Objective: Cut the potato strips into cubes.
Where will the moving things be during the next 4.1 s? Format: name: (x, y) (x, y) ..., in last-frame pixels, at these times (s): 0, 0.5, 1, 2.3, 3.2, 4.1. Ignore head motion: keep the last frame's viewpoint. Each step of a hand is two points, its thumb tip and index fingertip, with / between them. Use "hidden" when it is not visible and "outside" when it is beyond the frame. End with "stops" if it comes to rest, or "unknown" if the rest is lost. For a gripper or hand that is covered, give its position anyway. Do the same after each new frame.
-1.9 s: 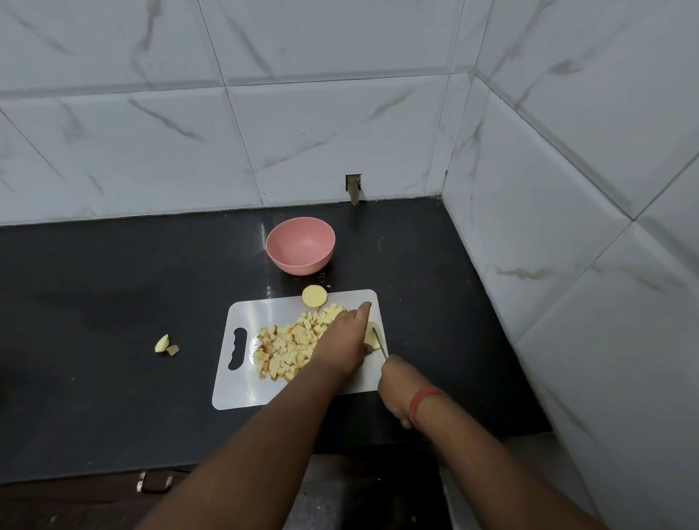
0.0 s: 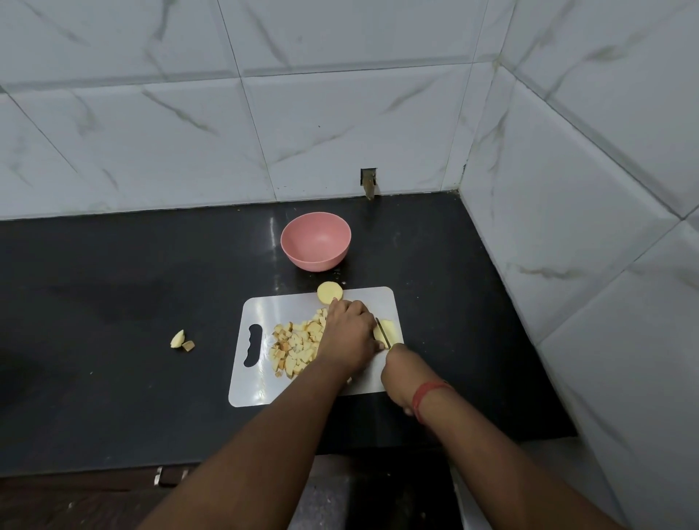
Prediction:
yellow-handled knife: (389, 345) (396, 362) (428, 354) (409, 359) (406, 346) (407, 351)
left hand: (386, 339)/(374, 321) (380, 336)/(371, 319) (373, 343)/(399, 319) (392, 340)/(381, 319) stops
right hand: (389, 366)/(390, 361) (389, 410)/(407, 413) (428, 368)/(427, 370) (422, 386)/(423, 364) (419, 371)/(415, 358) (420, 376)/(419, 354)

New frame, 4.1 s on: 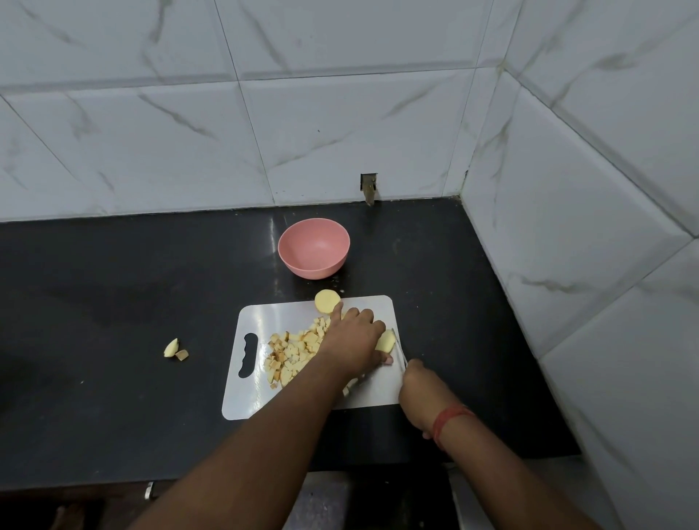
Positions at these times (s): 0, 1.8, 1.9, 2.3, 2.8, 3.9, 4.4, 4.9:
yellow-handled knife: (405, 364) (406, 386) (412, 399) (391, 354) (402, 394) (400, 391) (383, 366) (394, 389)
left hand: (392, 355)/(379, 328) (388, 349)/(378, 335) (388, 350)/(379, 335) (381, 349)/(371, 343) (380, 349)/(373, 341) (365, 345)/(369, 343) (367, 346)/(368, 350) (369, 343)/(368, 343)
right hand: (419, 391)/(418, 366) (414, 411)/(414, 400) (418, 420)/(417, 408) (379, 399)/(382, 407) (426, 384)/(411, 404) (403, 443)/(413, 434) (384, 410)/(402, 409) (402, 410)/(402, 401)

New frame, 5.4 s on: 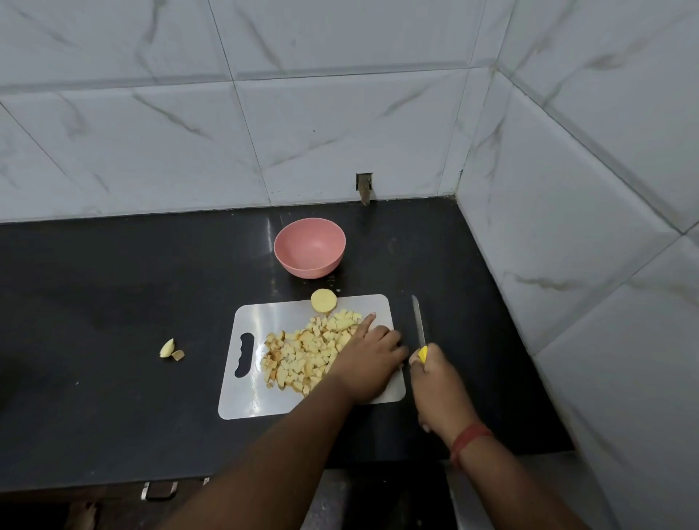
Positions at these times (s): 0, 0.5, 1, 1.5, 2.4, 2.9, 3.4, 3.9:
yellow-handled knife: (423, 348) (417, 349) (410, 344) (395, 369) (426, 329) (426, 334) (421, 341) (410, 352)
round stack of potato slices: (323, 301) (323, 301) (320, 297) (332, 302) (392, 321) (379, 336) (388, 341) (385, 340)
left hand: (388, 361)/(400, 350) (379, 343)/(382, 331) (356, 307)/(360, 294) (327, 305)/(330, 284) (388, 320)/(394, 303) (377, 335)/(368, 327) (387, 350)/(374, 339) (388, 347)/(369, 326)
right hand: (415, 357)/(414, 366) (410, 356)/(413, 369) (403, 349)/(404, 360) (402, 396)/(402, 381) (422, 338)/(420, 346) (423, 343)/(420, 351) (418, 347)/(416, 358) (417, 368)/(413, 372)

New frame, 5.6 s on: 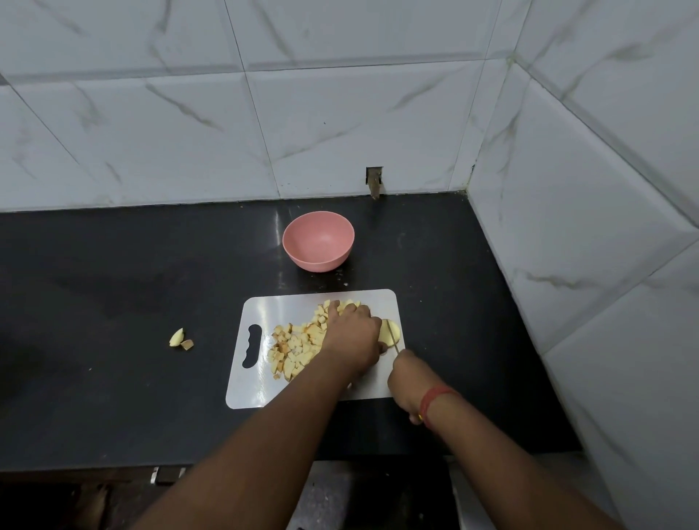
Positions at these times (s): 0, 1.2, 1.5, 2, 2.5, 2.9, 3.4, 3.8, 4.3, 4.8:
yellow-handled knife: hidden (405, 385) (399, 362) (389, 356) (396, 370) (386, 352) (402, 387) (426, 353) (422, 357) (408, 329)
left hand: (384, 343)/(373, 324) (382, 343)/(371, 329) (381, 344)/(369, 333) (381, 342)/(368, 333) (376, 341)/(369, 332) (376, 340)/(368, 337) (378, 340)/(370, 336) (365, 341)/(400, 310) (375, 340)/(395, 325) (372, 333)/(381, 318)

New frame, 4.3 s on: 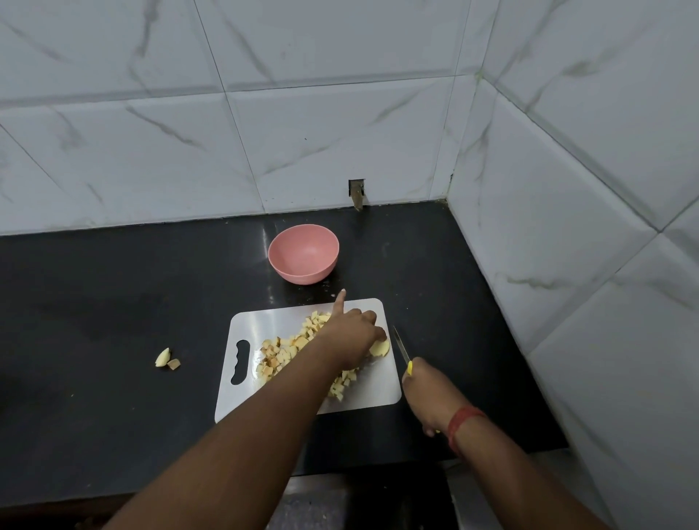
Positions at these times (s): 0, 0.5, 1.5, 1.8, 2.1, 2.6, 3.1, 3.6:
yellow-handled knife: (410, 364) (395, 337) (392, 326) (393, 327) (399, 323) (400, 321) (400, 323) (395, 343)
left hand: (364, 350)/(382, 333) (360, 342)/(369, 327) (376, 346)/(363, 332) (376, 349)/(360, 332) (371, 352)/(361, 332) (378, 352)/(359, 332) (380, 351)/(368, 328) (384, 353)/(367, 326)
right hand: (417, 379)/(411, 384) (402, 355)/(396, 348) (394, 350)/(388, 338) (388, 353)/(385, 339) (391, 349)/(386, 336) (396, 341)/(387, 333) (393, 341)/(384, 332) (393, 357)/(395, 363)

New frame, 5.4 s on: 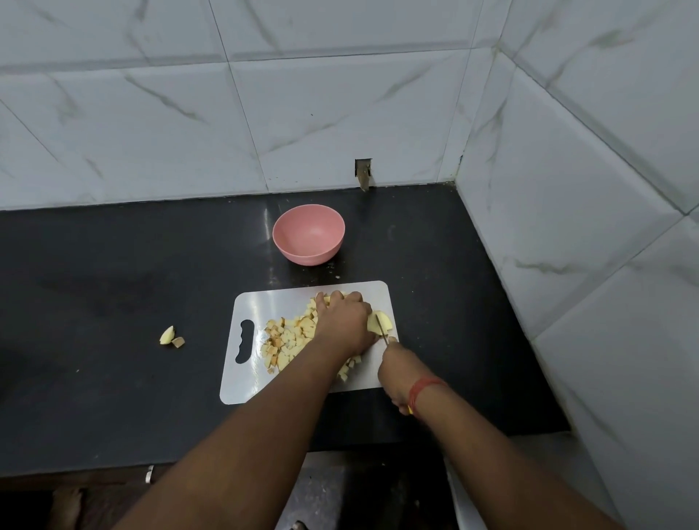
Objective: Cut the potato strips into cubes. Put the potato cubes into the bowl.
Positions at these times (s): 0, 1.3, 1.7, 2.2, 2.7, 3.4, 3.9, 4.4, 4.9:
yellow-handled knife: (387, 342) (400, 380) (373, 333) (378, 341) (391, 367) (426, 329) (441, 319) (438, 321) (443, 336)
left hand: (379, 332)/(369, 313) (375, 331)/(364, 313) (369, 328)/(361, 312) (370, 329)/(359, 313) (369, 329)/(358, 312) (367, 326)/(358, 299) (374, 336)/(350, 294) (371, 341)/(347, 297) (339, 336)/(316, 294)
right hand: (387, 360)/(385, 360) (389, 408)/(409, 416) (376, 355)/(375, 355) (379, 360)/(379, 357) (400, 386)/(399, 381) (423, 333)/(427, 338) (436, 332)/(450, 319) (431, 326)/(443, 318) (362, 330)/(376, 292)

